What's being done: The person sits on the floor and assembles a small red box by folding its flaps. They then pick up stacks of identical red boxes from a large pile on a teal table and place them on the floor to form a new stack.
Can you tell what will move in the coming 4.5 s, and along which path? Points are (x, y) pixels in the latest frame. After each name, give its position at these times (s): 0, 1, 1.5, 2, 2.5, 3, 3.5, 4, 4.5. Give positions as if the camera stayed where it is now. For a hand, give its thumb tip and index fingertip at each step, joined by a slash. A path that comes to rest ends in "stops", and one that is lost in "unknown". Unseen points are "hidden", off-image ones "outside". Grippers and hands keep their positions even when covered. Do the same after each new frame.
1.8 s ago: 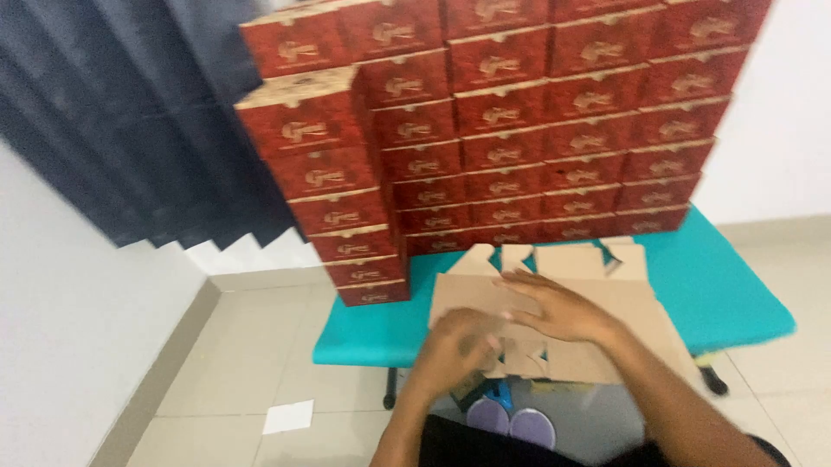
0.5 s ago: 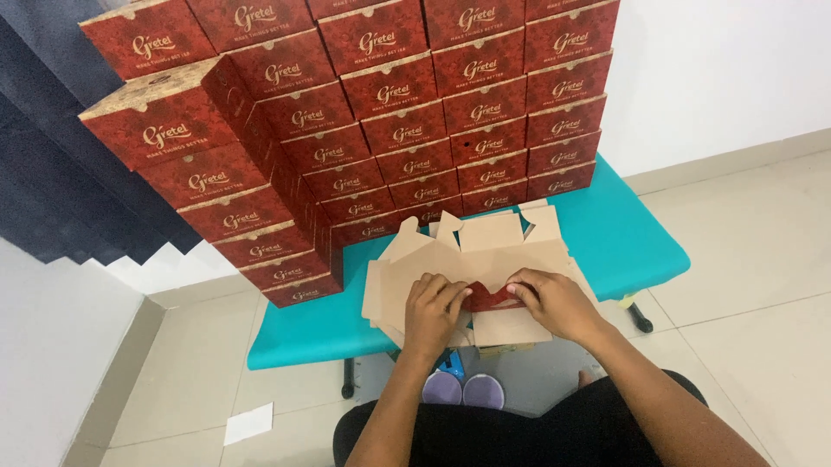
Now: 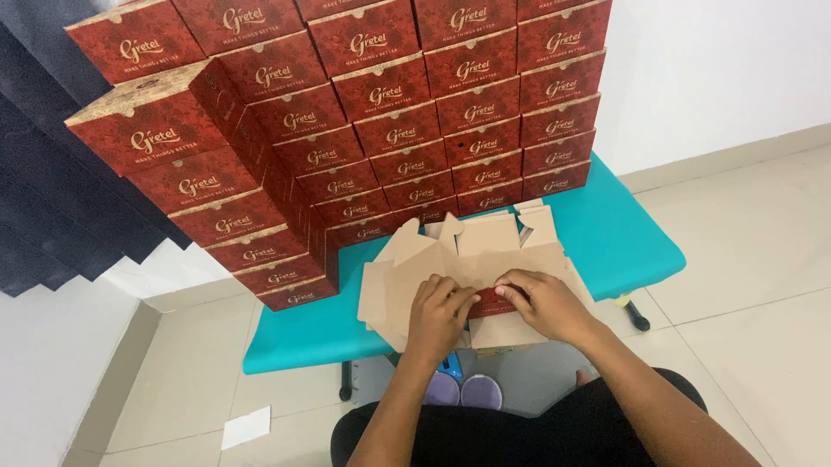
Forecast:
small red folding cardboard box: (488, 278) (495, 270) (496, 267) (503, 269) (495, 275) (490, 272) (473, 267) stops
left hand: (476, 294)/(474, 294) (484, 299)/(485, 292) (493, 304)/(491, 297) (484, 304)/(489, 300) (477, 311)/(475, 297) (451, 316)/(462, 313) (450, 314)/(450, 311) (438, 292)/(434, 286) (459, 303)/(461, 291)
right hand: (502, 285)/(497, 289) (522, 281)/(519, 279) (515, 295)/(507, 291) (519, 313)/(520, 312) (442, 239)/(460, 221) (533, 351)/(493, 313) (507, 282)/(503, 285) (489, 279)/(485, 287) (489, 294)/(471, 277)

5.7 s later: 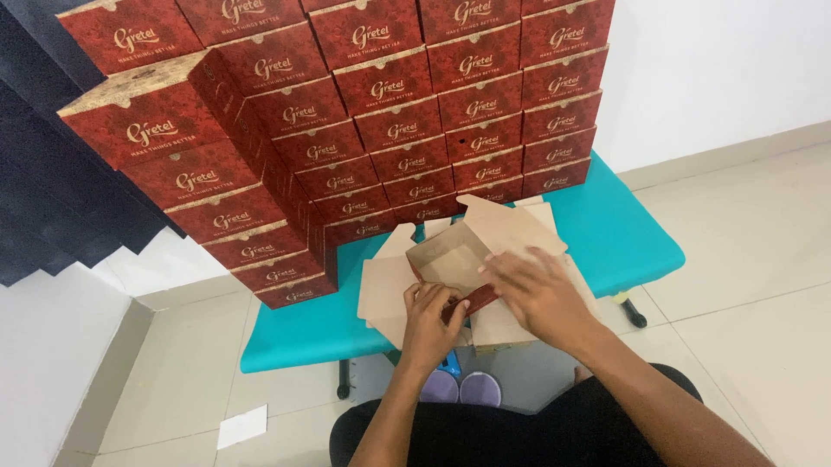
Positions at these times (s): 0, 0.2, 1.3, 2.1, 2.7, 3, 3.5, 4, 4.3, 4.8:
small red folding cardboard box: (461, 266) (462, 267) (491, 264) (490, 270) (491, 269) (493, 270) (496, 266) (497, 270) (494, 269) (490, 269)
left hand: (466, 302)/(463, 300) (466, 303)/(461, 297) (455, 251)/(440, 236) (446, 265)/(443, 240) (443, 255)/(439, 228) (447, 256)/(441, 230) (447, 250)/(444, 231) (446, 255)/(442, 239) (447, 247)/(440, 234) (452, 277)/(444, 250)
right hand: (494, 289)/(482, 276) (533, 270)/(546, 243) (528, 245)/(527, 221) (531, 257)/(528, 245) (531, 250)/(528, 228) (534, 248)/(532, 228) (534, 247)/(530, 225) (531, 243)/(529, 222) (531, 233)/(532, 221) (532, 268)/(528, 246)

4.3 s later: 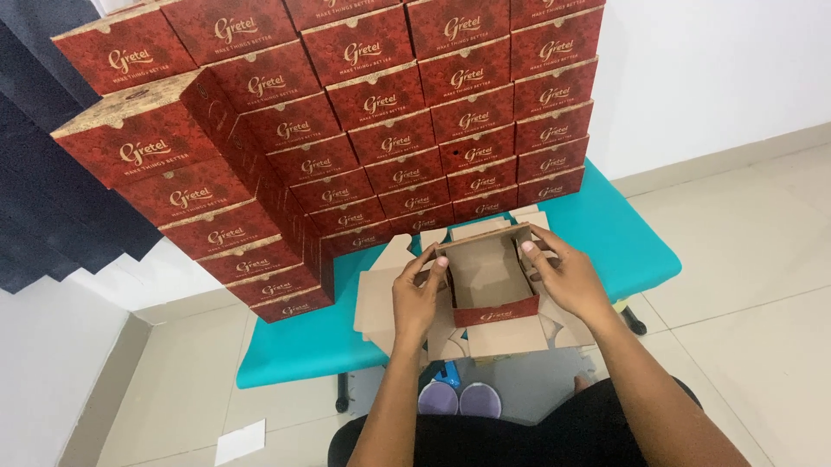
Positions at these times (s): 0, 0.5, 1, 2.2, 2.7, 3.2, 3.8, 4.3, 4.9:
small red folding cardboard box: (491, 278) (487, 278) (491, 279) (487, 275) (488, 272) (149, 82) (103, 68) (110, 69) (110, 69)
left hand: (444, 257)/(437, 244) (449, 286)/(441, 259) (471, 306)/(465, 274) (460, 295)/(440, 267) (460, 295)/(444, 267) (6, 100)/(31, 62) (22, 63)/(55, 49) (19, 149)/(31, 130) (178, 253)/(229, 255)
right hand: (526, 242)/(527, 229) (529, 276)/(524, 254) (526, 282)/(515, 259) (522, 278)/(521, 252) (525, 277)/(523, 252) (226, 61)/(229, 4) (120, 11)/outside (200, 54)/(224, 35) (287, 216)/(312, 229)

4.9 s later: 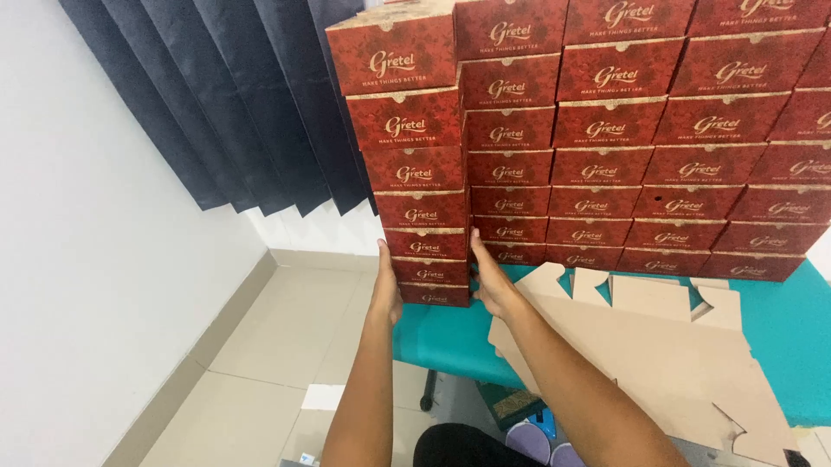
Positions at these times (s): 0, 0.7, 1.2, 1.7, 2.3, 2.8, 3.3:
small red folding cardboard box: (393, 52) (418, 30) outside outside outside outside outside
stack of red boxes: (419, 211) (445, 216) (643, 217) (752, 223) outside outside outside
left hand: (378, 222)/(398, 235) (402, 228)/(418, 230) (594, 229)/(560, 237) (694, 244)/(674, 252) (805, 290)/(805, 299) outside outside
right hand: (472, 217)/(472, 234) (488, 212)/(486, 221) (693, 223)/(648, 233) (816, 242)/(740, 247) outside outside outside

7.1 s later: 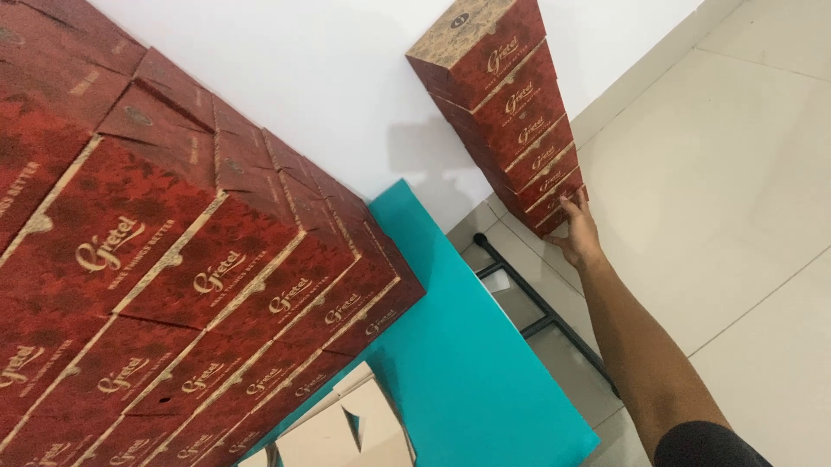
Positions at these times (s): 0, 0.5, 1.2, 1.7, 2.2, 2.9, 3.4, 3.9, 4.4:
small red folding cardboard box: (478, 47) (462, 54) stops
stack of red boxes: (240, 240) (240, 240) (240, 240) (240, 240) (186, 219) (241, 188) (151, 239) (149, 241) (133, 272)
right hand: (559, 192)/(578, 185) (634, 332)/(641, 294) outside (367, 394)/(377, 346) (361, 324)/(380, 262) (388, 302)/(397, 256) (333, 284)/(363, 238) (294, 266)/(353, 236) (247, 344)/(365, 267)

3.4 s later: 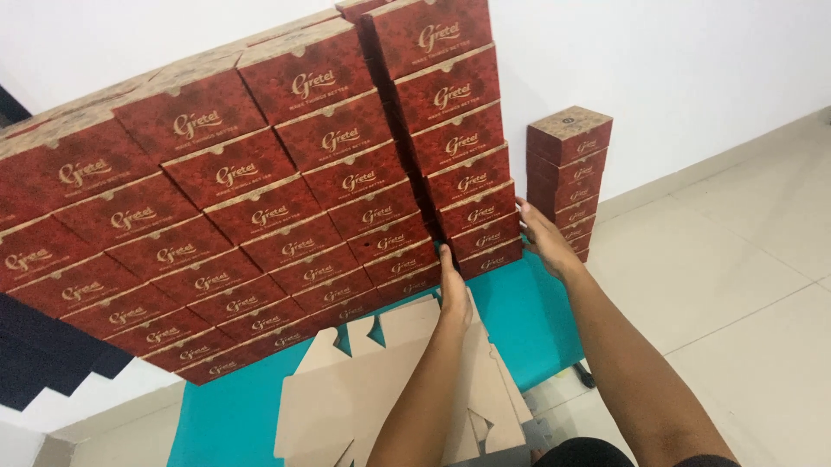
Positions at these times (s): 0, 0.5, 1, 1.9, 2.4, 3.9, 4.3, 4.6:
stack of red boxes: (457, 145) (465, 145) (498, 147) (677, 203) (737, 193) (695, 240) (676, 215) (661, 197)
left hand: (443, 240)/(438, 244) (450, 224)/(446, 228) (472, 229)/(469, 231) (613, 263)/(595, 251) (698, 269)/(671, 256) (683, 376)/(652, 357) (703, 422)/(665, 375) (697, 428)/(663, 380)
right hand: (524, 200)/(516, 196) (515, 183)/(510, 194) (547, 184)/(543, 197) (769, 238)/(713, 235) (804, 242)/(752, 241) (725, 307)/(706, 304) (709, 277)/(687, 277) (694, 256)/(670, 259)

